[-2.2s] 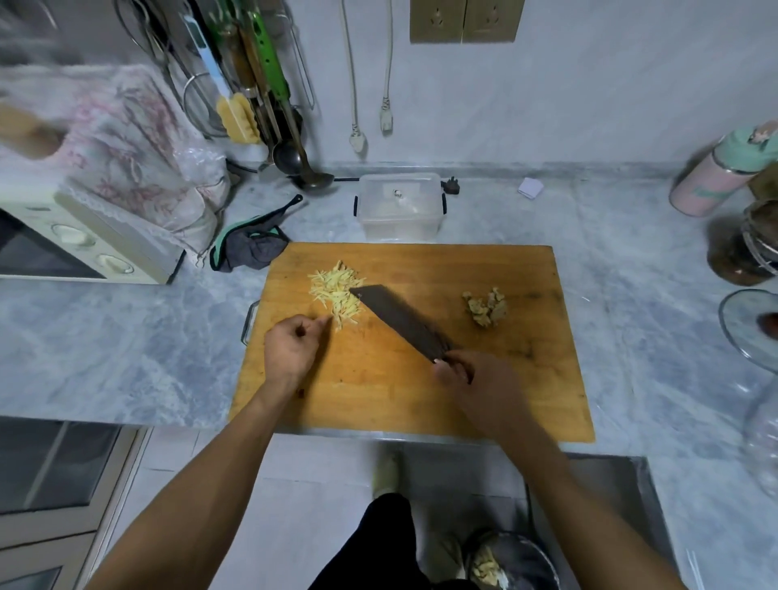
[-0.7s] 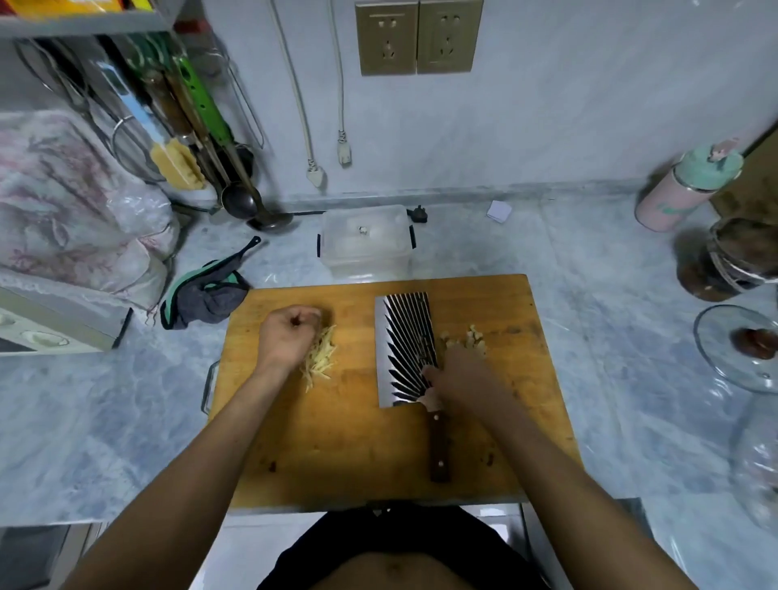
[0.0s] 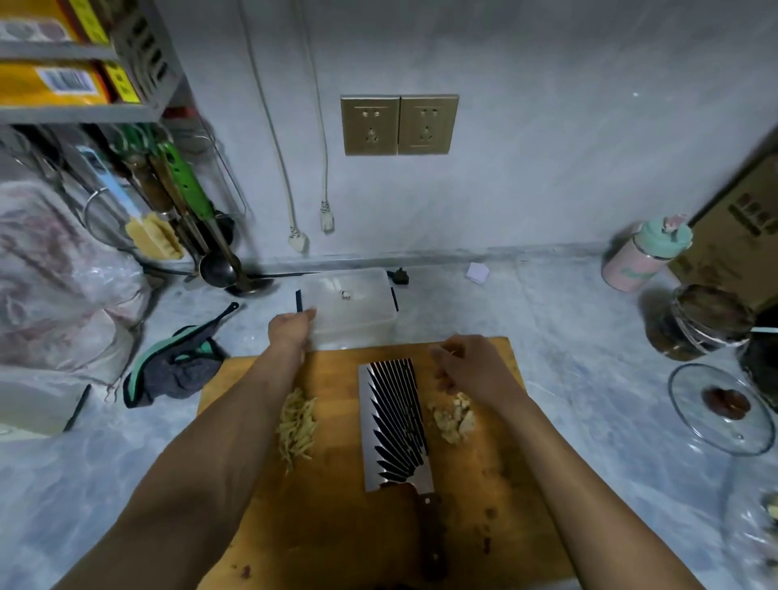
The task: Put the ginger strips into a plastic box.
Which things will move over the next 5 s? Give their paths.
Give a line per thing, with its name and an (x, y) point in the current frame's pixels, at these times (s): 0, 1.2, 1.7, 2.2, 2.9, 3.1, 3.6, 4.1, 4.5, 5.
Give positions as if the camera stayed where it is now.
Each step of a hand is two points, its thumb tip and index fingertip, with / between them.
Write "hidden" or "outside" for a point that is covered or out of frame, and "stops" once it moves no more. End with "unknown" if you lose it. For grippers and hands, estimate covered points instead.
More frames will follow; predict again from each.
clear plastic box with black latches: (348, 315) (345, 395) (325, 429) (288, 493) outside outside (120, 499) (131, 454) stops
clear plastic lid with sticker: (346, 297) (361, 363) (343, 394) (326, 390) (120, 459) (85, 486) (95, 476) stops
left hand: (316, 308)/(307, 318) (323, 405)/(288, 382) (318, 453)/(271, 399) (255, 526)/(220, 463) outside outside (109, 538)/outside (166, 500)/(68, 513) (129, 553)/(91, 550) (271, 468)/(277, 460)
right hand: (433, 346)/(435, 365) (407, 377)/(406, 380) (354, 437)/(351, 363) (337, 375)/(356, 399) (140, 455)/(141, 476) (98, 480)/(99, 493) (214, 426)/(214, 438) (237, 470)/(233, 492) (273, 461)/(274, 479) (402, 478)/(417, 466)

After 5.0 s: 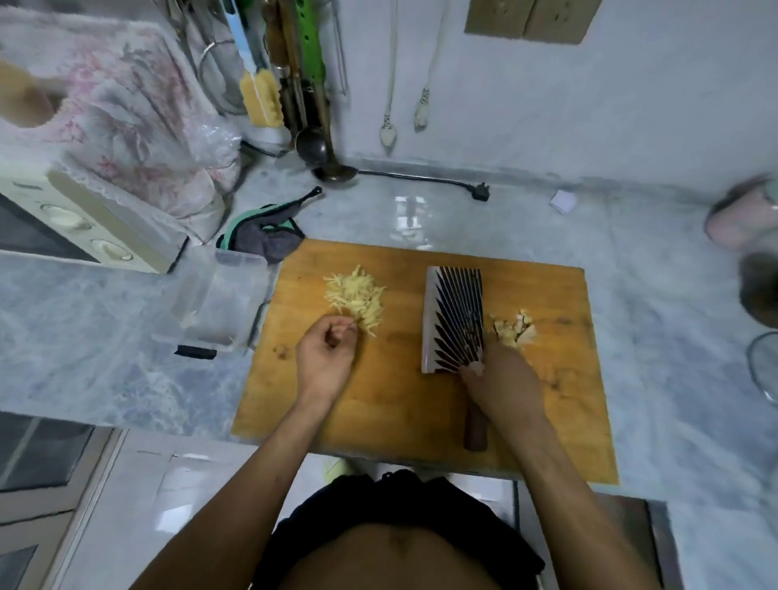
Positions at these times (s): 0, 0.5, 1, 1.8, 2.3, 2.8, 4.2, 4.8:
cleaver with striped blade: (456, 338) (460, 340) (443, 326) (408, 329) (388, 324) (290, 294) (252, 284) (375, 313)
pile of yellow ginger strips: (355, 297) (355, 297) (355, 297) (380, 294) (361, 283) (263, 261) (230, 318) (219, 304)
left hand: (347, 329)/(354, 324) (362, 341)/(373, 334) (341, 317)/(314, 304) (368, 272)/(375, 268) (380, 279)/(371, 270) (265, 252)/(267, 247) (200, 307)/(214, 296) (296, 334)/(300, 321)
right hand: (462, 365)/(476, 361) (465, 376)/(477, 380) (454, 341)/(461, 362) (422, 349)/(429, 363) (395, 345)/(401, 363) (298, 303)/(308, 324) (263, 293)/(279, 307) (394, 324)/(393, 349)

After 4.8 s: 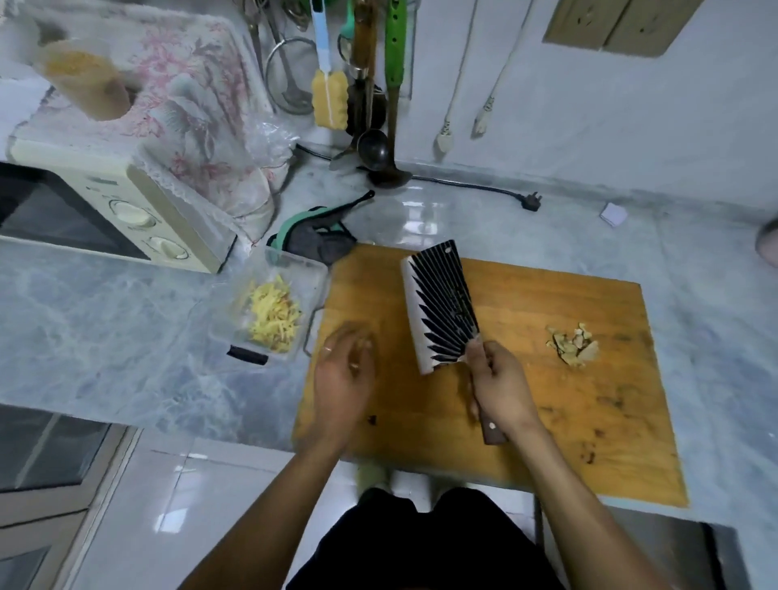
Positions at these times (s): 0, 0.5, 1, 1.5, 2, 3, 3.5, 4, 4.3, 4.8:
cleaver with striped blade: (447, 325) (511, 351) (491, 376) (472, 344) (335, 292) (365, 295) (443, 337) (456, 334) (428, 325) (387, 317)
left hand: (364, 343)/(367, 329) (377, 345)/(354, 332) (409, 346)/(386, 337) (392, 319)/(395, 307) (266, 301)/(275, 275) (290, 304)/(299, 287) (401, 415)/(407, 403) (386, 386)/(385, 393) (285, 326)/(296, 327) (269, 325)/(268, 333)
right hand: (470, 337)/(468, 363) (506, 359)/(504, 384) (473, 392)/(483, 410) (451, 354)/(461, 379) (363, 298)/(372, 324) (410, 305)/(410, 336) (463, 344)/(463, 372) (459, 337)/(456, 361) (428, 335)/(427, 361) (400, 315)/(419, 331)

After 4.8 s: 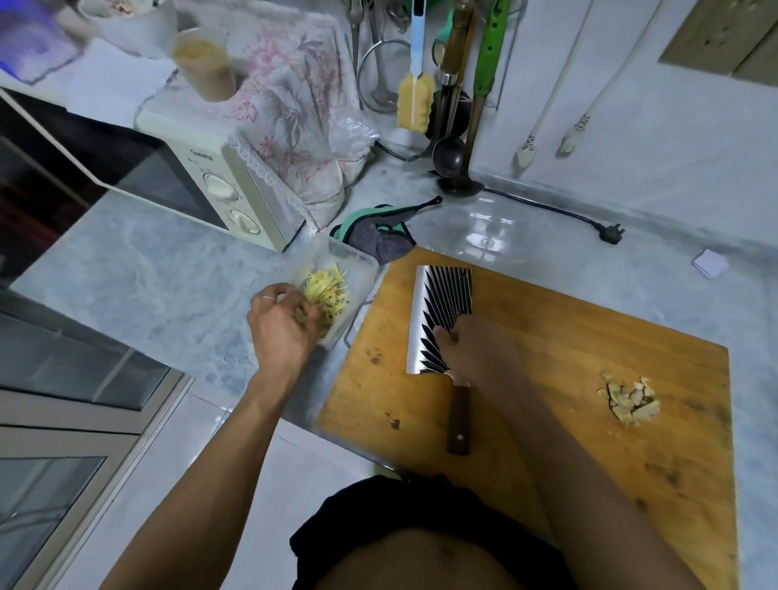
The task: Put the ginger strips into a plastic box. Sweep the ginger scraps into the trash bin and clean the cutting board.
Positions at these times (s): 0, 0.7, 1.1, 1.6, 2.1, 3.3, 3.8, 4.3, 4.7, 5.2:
clear plastic box with black latches: (327, 287) (322, 283) (380, 286) (399, 328) (399, 322) (376, 332) (374, 334) (373, 334) (390, 328) (537, 270)
clear plastic lid with sticker: (294, 290) (294, 290) (291, 301) (303, 281) (377, 319) (376, 325) (375, 329) (375, 329) (393, 321) (542, 251)
pile of yellow ginger strips: (325, 292) (319, 292) (375, 298) (393, 338) (394, 328) (379, 336) (381, 338) (378, 338) (390, 330) (527, 269)
left hand: (313, 309)/(311, 316) (265, 301)/(272, 295) (323, 321)/(265, 295) (286, 302)/(279, 276) (396, 373)/(397, 361) (346, 329)/(340, 329) (342, 327)/(331, 324) (341, 330)/(330, 319) (349, 325)/(348, 311) (492, 253)/(488, 262)
right hand: (439, 325)/(456, 345) (339, 285)/(345, 301) (404, 296)/(408, 310) (418, 339)/(428, 356) (463, 293)/(446, 311) (420, 324)/(432, 329) (420, 333)/(431, 323) (421, 334)/(429, 326) (450, 335)/(451, 332) (615, 293)/(603, 296)

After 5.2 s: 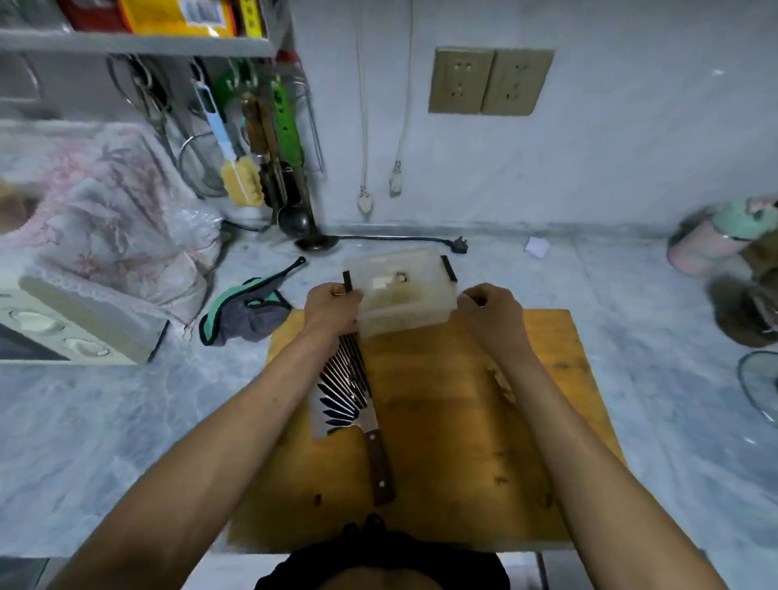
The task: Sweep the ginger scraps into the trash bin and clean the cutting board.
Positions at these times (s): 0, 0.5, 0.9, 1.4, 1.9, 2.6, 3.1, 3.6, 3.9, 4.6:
cleaver with striped blade: (344, 399) (344, 399) (344, 399) (350, 397) (355, 429) (412, 460) (408, 430) (448, 405) (506, 409) (567, 370)
clear plastic box with black latches: (402, 296) (415, 261) stops
clear plastic lid with sticker: (401, 279) (416, 251) stops
pile of yellow ginger strips: (396, 297) (412, 267) stops
left hand: (358, 294)/(355, 303) (382, 260)/(383, 257) (306, 361)/(315, 359) (260, 434)/(255, 424) (271, 451)/(260, 434) (311, 460)/(298, 438) (378, 416)/(369, 395) (405, 389)/(391, 367) (430, 384)/(414, 362) (474, 401)/(435, 382)
right hand: (464, 297)/(458, 301) (470, 306)/(466, 312) (401, 377)/(409, 386) (362, 430)/(367, 436) (373, 448)/(379, 467) (436, 483)/(440, 493) (427, 452)/(430, 469) (469, 432)/(466, 439) (526, 432)/(520, 439) (600, 414)/(590, 404)

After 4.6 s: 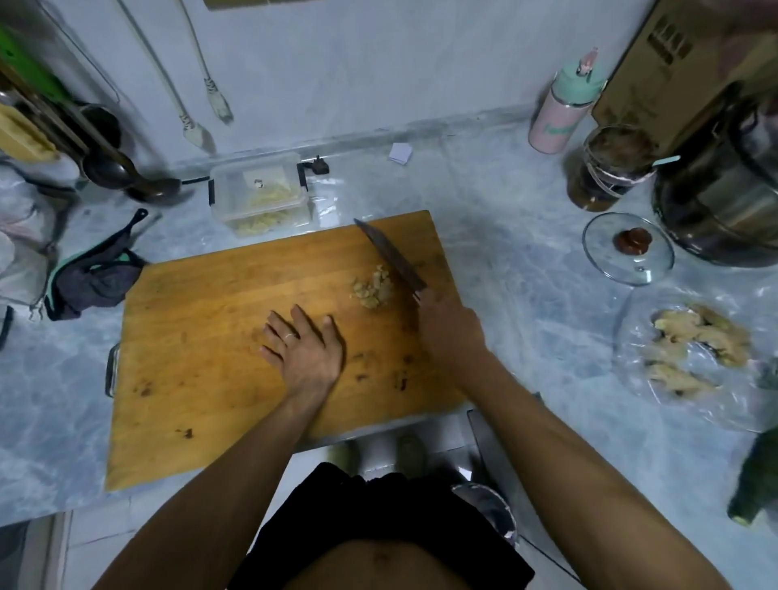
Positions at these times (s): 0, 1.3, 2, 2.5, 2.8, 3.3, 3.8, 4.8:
cleaver with striped blade: (401, 268) (450, 268) (416, 269) (438, 297) (427, 289) (418, 300) (404, 319) outside
pile of brownish ginger scraps: (372, 288) (372, 288) (372, 288) (372, 288) (383, 284) (389, 275) (387, 301) hidden
left hand: (325, 317)/(294, 309) (327, 296)/(312, 287) (342, 279)/(325, 270) (347, 270)/(332, 264) (364, 260)/(351, 254) (395, 261)/(393, 255) (395, 283)/(383, 277) (402, 516)/(405, 492)
right hand: (430, 301)/(428, 294) (460, 286)/(464, 309) (426, 298)/(427, 304) (457, 310)/(453, 336) (448, 300)/(450, 328) (427, 315)/(430, 340) (417, 334)/(419, 364) outside

